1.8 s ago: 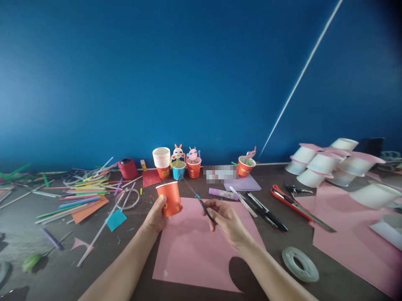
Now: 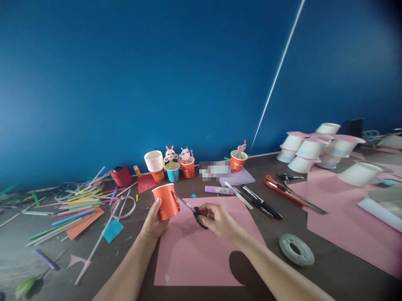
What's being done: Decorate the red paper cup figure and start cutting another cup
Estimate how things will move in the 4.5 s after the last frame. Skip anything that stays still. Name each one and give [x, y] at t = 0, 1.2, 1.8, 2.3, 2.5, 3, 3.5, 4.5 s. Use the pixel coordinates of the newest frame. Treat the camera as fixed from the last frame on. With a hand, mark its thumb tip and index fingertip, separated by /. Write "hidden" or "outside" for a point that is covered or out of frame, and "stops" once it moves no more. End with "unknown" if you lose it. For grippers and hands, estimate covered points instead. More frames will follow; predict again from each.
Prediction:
red paper cup: [166, 201] [168, 202] [169, 203] [170, 204] [171, 204] [171, 203] [169, 202] [177, 201]
black-handled scissors: [196, 212] [204, 208] [206, 209] [208, 211] [208, 213] [207, 212] [206, 213] [210, 208]
left hand: [160, 196]/[170, 195] [172, 201]/[168, 191] [175, 203]/[169, 191] [176, 204]/[170, 192] [176, 204]/[171, 193] [176, 203]/[172, 192] [173, 201]/[169, 191] [179, 206]/[175, 190]
right hand: [199, 216]/[198, 215] [209, 214]/[208, 213] [214, 215]/[214, 217] [215, 218]/[216, 218] [216, 219]/[214, 217] [215, 218]/[215, 217] [215, 218]/[216, 217] [214, 213]/[218, 218]

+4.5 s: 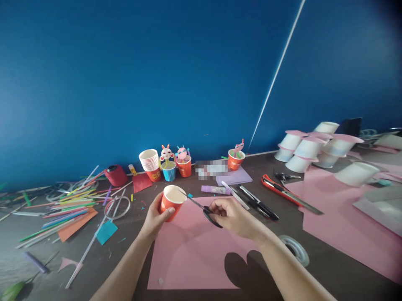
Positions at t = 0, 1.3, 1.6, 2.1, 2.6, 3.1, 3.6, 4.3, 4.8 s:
black-handled scissors: [205, 210] [201, 214] [200, 213] [197, 214] stops
left hand: [174, 208]/[170, 191] [177, 210]/[170, 193] [178, 211]/[171, 194] [177, 209]/[171, 193] [175, 211]/[170, 194] [179, 210]/[171, 195] stops
right hand: [209, 215]/[213, 220] [204, 217]/[209, 224] [203, 218]/[207, 223] [201, 218]/[203, 225] [201, 218]/[206, 225] [202, 221]/[210, 229] [202, 222]/[211, 230] [199, 219]/[207, 228] [199, 220]/[207, 229]

